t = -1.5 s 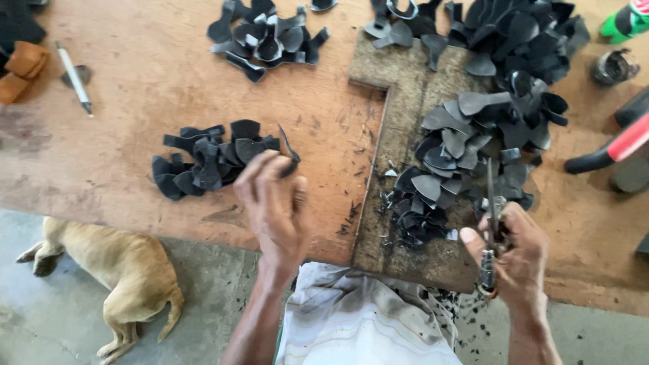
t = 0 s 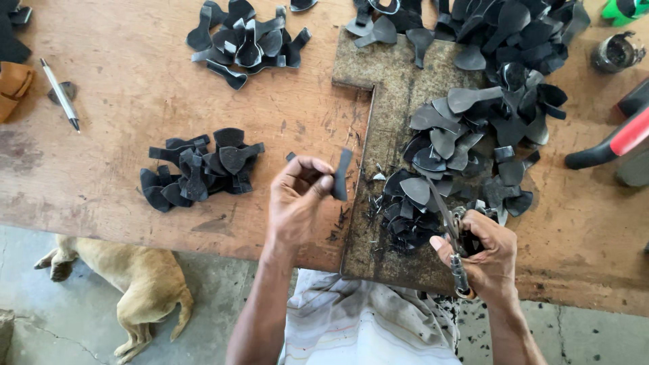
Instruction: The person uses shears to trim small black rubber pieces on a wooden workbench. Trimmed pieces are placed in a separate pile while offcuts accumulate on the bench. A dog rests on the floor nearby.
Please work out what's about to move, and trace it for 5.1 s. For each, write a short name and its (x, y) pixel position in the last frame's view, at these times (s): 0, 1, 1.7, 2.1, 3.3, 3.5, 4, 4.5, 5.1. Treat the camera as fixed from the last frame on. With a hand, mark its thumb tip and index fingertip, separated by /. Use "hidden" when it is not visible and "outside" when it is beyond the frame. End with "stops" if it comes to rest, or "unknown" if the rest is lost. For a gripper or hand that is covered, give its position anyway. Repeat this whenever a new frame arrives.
large metal shears: (453, 238) (458, 241) (455, 242) (488, 230) (428, 219) (427, 219) (424, 219) (427, 218) (431, 214)
black spoon-shaped rubber piece: (342, 175) (309, 174) (276, 158) stops
black spoon-shaped rubber piece: (396, 182) (396, 182) (398, 185) (386, 193) (386, 215) (386, 214) (383, 216) (380, 217) (390, 218)
left hand: (330, 180)/(326, 168) (311, 178)/(300, 158) (396, 194)/(412, 178) (380, 197)/(378, 187) (386, 222)/(381, 201) (384, 222)/(378, 203) (383, 220)/(376, 208) stops
right hand: (438, 239)/(458, 243) (435, 240)/(455, 244) (433, 242)/(453, 247) (458, 241)/(469, 250) (444, 228)/(461, 212) (441, 228)/(460, 210) (444, 218)/(461, 215) (452, 213)/(469, 221) (462, 216)/(472, 224)

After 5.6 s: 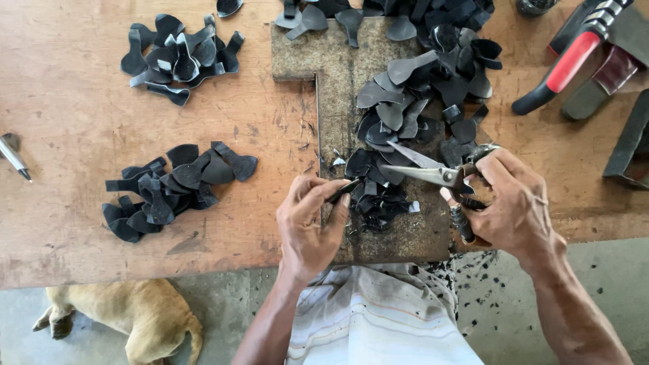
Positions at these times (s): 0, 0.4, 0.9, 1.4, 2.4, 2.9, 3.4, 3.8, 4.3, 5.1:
large metal shears: (447, 176) (419, 187) (406, 193) (400, 192) (432, 169) (428, 178) (399, 189) (399, 188) (401, 184) (409, 189)
black spoon-shaped rubber piece: (344, 190) (351, 197) (348, 197) (349, 199) (340, 185) (350, 185) (360, 195) (360, 197) (363, 196) (343, 190)
left hand: (347, 197)/(345, 182) (348, 196)/(354, 183) (352, 206)/(360, 192) (355, 207)/(363, 194) (338, 187)/(349, 184) (348, 189)/(359, 186) (361, 203)/(370, 191) (359, 203)/(368, 196) (359, 204)/(366, 196) (353, 196)/(341, 181)
right hand: (450, 191)/(473, 180) (416, 201)/(447, 188) (425, 195)/(440, 183) (420, 191)/(437, 180) (445, 172)/(458, 173) (442, 180)/(456, 172) (417, 188)/(432, 175) (420, 180)/(435, 178) (422, 180)/(442, 185) (427, 185)/(446, 177)

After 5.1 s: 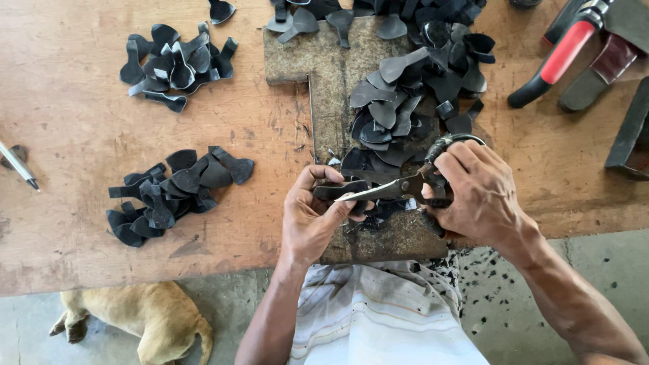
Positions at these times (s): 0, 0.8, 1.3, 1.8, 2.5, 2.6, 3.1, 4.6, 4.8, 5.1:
large metal shears: (407, 187) (400, 188) (402, 190) (430, 175) (437, 177) (438, 174) (411, 183) (446, 166) (439, 184) (434, 180)
black spoon-shaped rubber piece: (340, 190) (336, 197) (335, 200) (337, 194) (353, 177) (287, 102) (208, 35) stops
left hand: (350, 195)/(338, 180) (354, 203)/(336, 178) (353, 206)/(332, 184) (352, 204)/(342, 175) (346, 184)/(344, 163) (277, 135)/(255, 110) (403, 207)/(403, 189) (336, 178)/(336, 180) (348, 175)/(342, 158) (360, 166)/(349, 157)
right hand: (425, 181)/(443, 173) (421, 175)/(436, 170) (431, 174)/(444, 177) (430, 183)/(454, 189) (422, 194)/(441, 197) (424, 194)/(441, 196) (414, 192)/(441, 173) (451, 180)/(484, 161) (425, 194)/(438, 192) (411, 201)/(424, 197)

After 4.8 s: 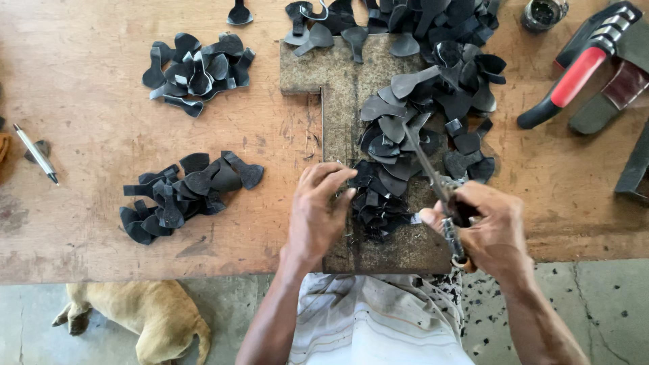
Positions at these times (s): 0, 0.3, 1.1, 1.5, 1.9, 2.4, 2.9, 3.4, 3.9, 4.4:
large metal shears: (444, 201) (440, 197) (458, 194) (438, 196) (404, 196) (404, 199) (404, 200) (405, 201) (426, 195) (416, 198)
black spoon-shaped rubber piece: (360, 173) (357, 177) (346, 181) (359, 182) (364, 199) (373, 208) (376, 212) (379, 219) (347, 200) (353, 206)
left hand: (354, 186)/(349, 169) (366, 178)/(355, 168) (343, 186)/(343, 176) (352, 188)/(355, 181) (361, 208)/(370, 194) (367, 217)/(376, 200) (367, 219)/(373, 204) (366, 221)/(370, 209) (352, 207)/(350, 207) (354, 208)/(348, 185)
right hand: (430, 210)/(443, 208) (415, 216)/(428, 213) (435, 207)/(450, 206) (439, 201)/(464, 203) (421, 207)/(433, 179) (420, 204)/(435, 182) (427, 191)/(441, 187) (433, 187)/(446, 191) (445, 189)/(458, 190) (436, 195)/(453, 184)

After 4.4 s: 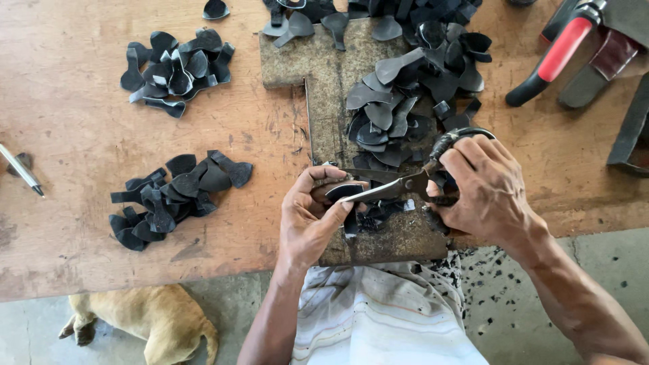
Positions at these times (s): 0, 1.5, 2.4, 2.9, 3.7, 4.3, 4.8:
large metal shears: (410, 184) (428, 172) (398, 189) (398, 190) (414, 180) (440, 158) (414, 188)
left hand: (348, 198)/(341, 176) (345, 195)/(343, 180) (366, 209)/(367, 195) (364, 212)/(362, 197) (360, 204)/(355, 189) stops
right hand: (430, 179)/(446, 167) (441, 177)/(456, 179) (416, 184)/(431, 177) (416, 175)/(437, 183) (434, 181)/(448, 169) (446, 171)/(469, 170) (435, 188)/(450, 178)

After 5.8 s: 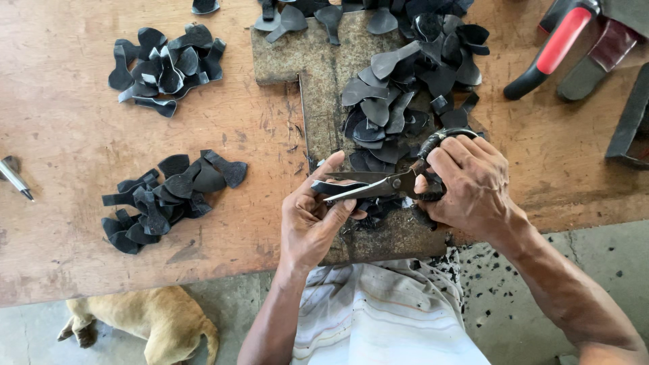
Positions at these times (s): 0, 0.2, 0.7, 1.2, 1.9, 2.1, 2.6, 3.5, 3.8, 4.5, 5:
large metal shears: (399, 184) (399, 184) (402, 183) (432, 175) (405, 186) (403, 188) (405, 190) (439, 188) (425, 227) (448, 196) (464, 176)
black spoon-shaped rubber piece: (338, 189) (338, 189) (340, 190) (345, 181) (345, 208) (343, 209) (343, 211) (180, 91) stops
left hand: (354, 198)/(340, 155) (352, 200)/(336, 155) (350, 199)/(331, 153) (346, 188)/(344, 158) (349, 212)/(364, 186) (348, 213)/(358, 187) (348, 215)/(365, 196) (274, 139)/(247, 114) (420, 247)/(428, 225) (330, 172)/(332, 168) (364, 168)/(353, 159)
right hand: (421, 171)/(435, 170) (423, 170)/(436, 169) (423, 174)/(446, 177) (425, 189)/(452, 190) (425, 186)/(437, 173) (423, 182)/(436, 177) (429, 184)/(440, 185) (430, 203)/(453, 196) (434, 260)/(426, 226) (436, 227)/(449, 230) (439, 206)/(447, 211)

